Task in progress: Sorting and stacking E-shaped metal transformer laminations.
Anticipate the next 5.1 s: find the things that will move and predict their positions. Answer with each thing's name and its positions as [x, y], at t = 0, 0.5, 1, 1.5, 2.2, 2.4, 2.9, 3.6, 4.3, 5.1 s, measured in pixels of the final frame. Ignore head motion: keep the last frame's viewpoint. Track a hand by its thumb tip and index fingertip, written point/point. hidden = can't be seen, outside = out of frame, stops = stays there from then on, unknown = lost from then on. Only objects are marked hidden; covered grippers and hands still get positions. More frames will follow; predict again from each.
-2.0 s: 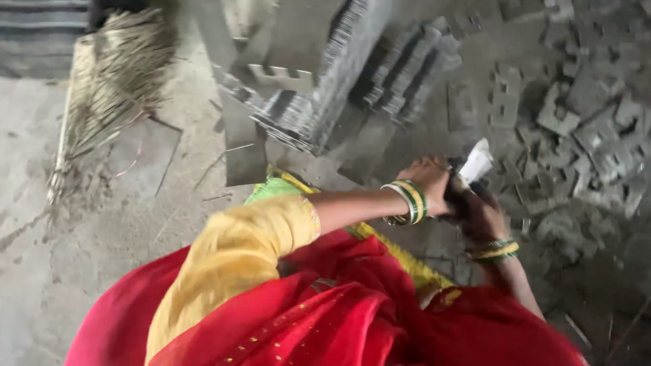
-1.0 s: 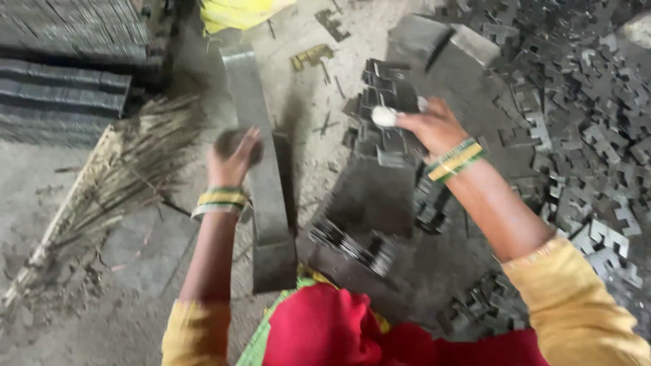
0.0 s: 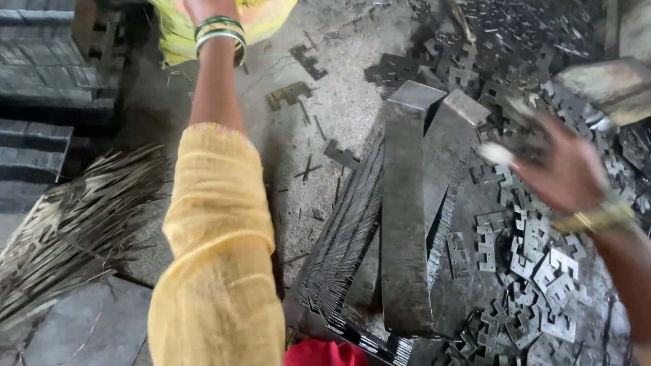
yellow woven sack: [224, 22] [210, 42] [412, 55] [412, 55] [412, 55] [412, 55] [412, 55] hidden hidden hidden
long thin folded metal strip: hidden hidden hidden outside [620, 357] [596, 255] [487, 194] [525, 232] [577, 285] [584, 301]
left hand: [226, 10]/[227, 16] [193, 61]/[188, 44] [344, 56]/[357, 23] [501, 281]/[590, 259] [378, 314]/[425, 292] [360, 316]/[401, 285] [335, 320]/[369, 284] [322, 324]/[352, 287] [354, 295]/[390, 268] [344, 301]/[378, 275]

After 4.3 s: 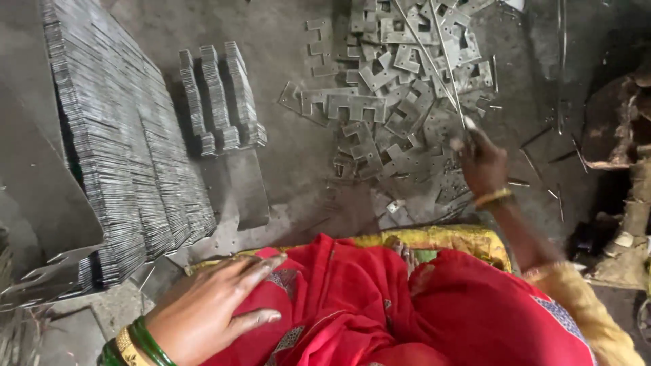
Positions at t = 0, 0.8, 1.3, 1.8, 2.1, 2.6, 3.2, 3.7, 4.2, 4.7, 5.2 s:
long thin folded metal strip: [439, 59] [455, 63] [440, 83] [425, 103] [474, 117] [491, 143] [509, 172] stops
second stack of E-shaped metal laminations: hidden hidden hidden hidden hidden hidden [321, 151] [326, 168] [344, 174] [350, 170] [349, 177]
left hand: [273, 316]/[282, 249] [275, 323]/[284, 259] [267, 329]/[274, 265] [277, 309]/[286, 250] [284, 287]/[297, 239] [349, 184]/[327, 165] [328, 161]/[313, 146] [338, 157]/[326, 150] [356, 167]/[352, 163] [357, 164]/[346, 159] [329, 155]/[345, 158]
right hand: [466, 146]/[469, 131] [503, 140]/[501, 127] [459, 26]/[471, 14] [431, 177]/[433, 160] [468, 141]/[484, 128] [481, 171]/[490, 152] [370, 165]/[389, 146] [372, 169]/[382, 159] [458, 143]/[449, 121] [393, 178]/[379, 157] [415, 169]/[412, 147]

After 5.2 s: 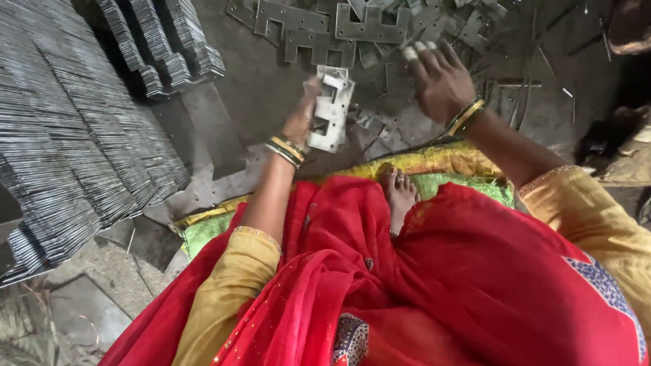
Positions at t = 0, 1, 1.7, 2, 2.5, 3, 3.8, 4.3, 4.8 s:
second stack of E-shaped metal laminations: [332, 108] [301, 103] [247, 110] [269, 92] [309, 80] [356, 80] [377, 70] [373, 66] [332, 72]
left hand: [301, 83]/[325, 85] [290, 93]/[302, 90] [211, 91]/[245, 83] [239, 73]/[264, 63] [284, 52]/[311, 50] [338, 57]/[362, 58] [375, 53]/[381, 51] [343, 31]/[374, 31] [294, 47]/[340, 49]
right hand: [410, 87]/[405, 57] [387, 96]/[397, 89] [300, 175]/[285, 146] [358, 122]/[354, 99] [484, 65]/[502, 34] unknown

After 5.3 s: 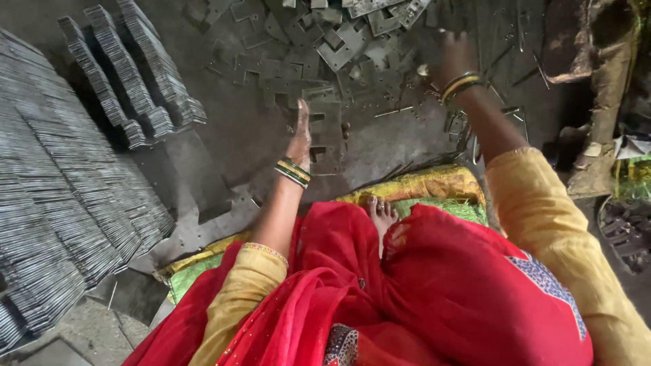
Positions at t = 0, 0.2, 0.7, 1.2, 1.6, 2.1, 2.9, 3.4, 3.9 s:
second stack of E-shaped metal laminations: [324, 130] [333, 122] [317, 127] [324, 130] [308, 136] [297, 144] [281, 137] [281, 142] [291, 145]
left hand: [296, 101]/[334, 104] [313, 101]/[345, 109] [286, 107]/[324, 109] [297, 111]/[314, 106] [286, 122]/[312, 124] [266, 129]/[280, 120] [249, 129]/[270, 118] [249, 129]/[282, 122] [256, 137]/[271, 125]
right hand: [430, 65]/[448, 33] [423, 68]/[431, 55] [375, 81]/[365, 59] [425, 82]/[408, 56] [429, 77]/[426, 70] [357, 173]/[358, 154] [371, 160]/[373, 146] [442, 131]/[446, 118] [349, 130]/[352, 107]

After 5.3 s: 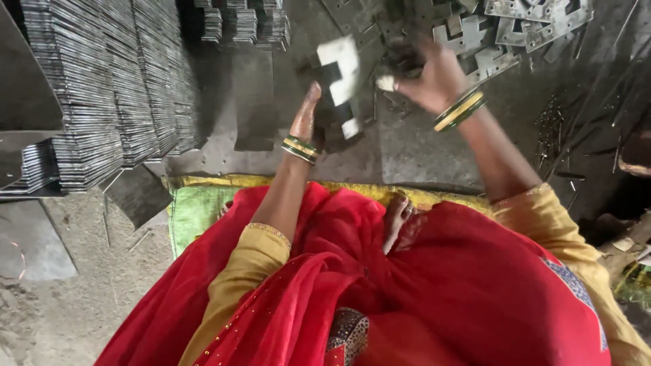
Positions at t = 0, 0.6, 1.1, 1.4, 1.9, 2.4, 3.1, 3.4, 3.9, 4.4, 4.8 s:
second stack of E-shaped metal laminations: [334, 97] [351, 102] [362, 105] [366, 106] [373, 105] [376, 111] [377, 110] [371, 110] [348, 110] [337, 116] [336, 117]
single E-shaped metal lamination: hidden hidden hidden hidden hidden hidden hidden hidden hidden [424, 101] [416, 112]
left hand: [316, 88]/[330, 84] [335, 79]/[360, 84] [355, 97]/[366, 96] [348, 95]/[360, 94] [357, 92]/[372, 93] [369, 101]/[377, 101] [359, 98]/[371, 96] [355, 99]/[365, 102] [321, 89]/[334, 86] [315, 105]/[330, 101] [313, 99]/[325, 98]
right hand: [400, 87]/[402, 49] [476, 99]/[464, 68] [465, 94]/[462, 82] [443, 87]/[460, 56] [451, 79]/[478, 36] [445, 114]/[489, 89] [472, 90]/[480, 63] [479, 85]/[480, 60] [441, 79]/[436, 58] [441, 122]/[449, 76] [409, 139]/[426, 111]

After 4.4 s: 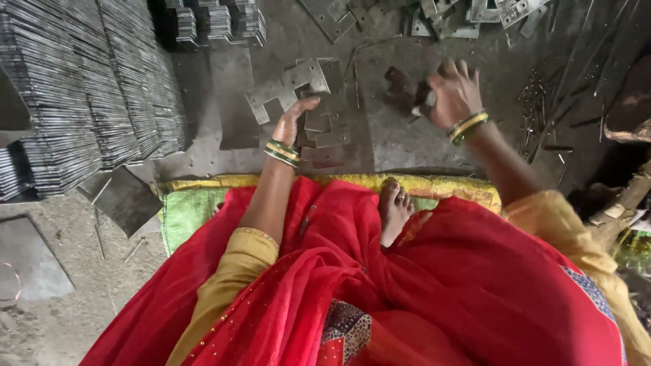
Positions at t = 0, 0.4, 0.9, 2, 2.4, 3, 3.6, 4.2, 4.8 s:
second stack of E-shaped metal laminations: [321, 117] [321, 118] [302, 123] [363, 144] [383, 159] [400, 115] [443, 110] [425, 117] [410, 112]
single E-shaped metal lamination: [288, 87] [282, 87] [259, 95] [332, 107] [369, 113] hidden hidden hidden hidden
single E-shaped metal lamination: [407, 94] [400, 106] [343, 123] hidden hidden hidden hidden hidden hidden
left hand: [298, 108]/[313, 102] [295, 102]/[308, 99] [275, 111]/[289, 106] [347, 123]/[355, 122] [374, 129]/[380, 123] [394, 107]/[399, 108] [415, 122]/[431, 95] [409, 125]/[415, 95] [371, 90]/[383, 70]
right hand: [426, 113]/[430, 66] [396, 133]/[409, 103] [362, 123]/[361, 108] [481, 81]/[485, 59] [379, 118]/[373, 95] [474, 73]/[477, 58] [437, 129]/[479, 82] [427, 132]/[448, 93] [412, 133]/[467, 86]

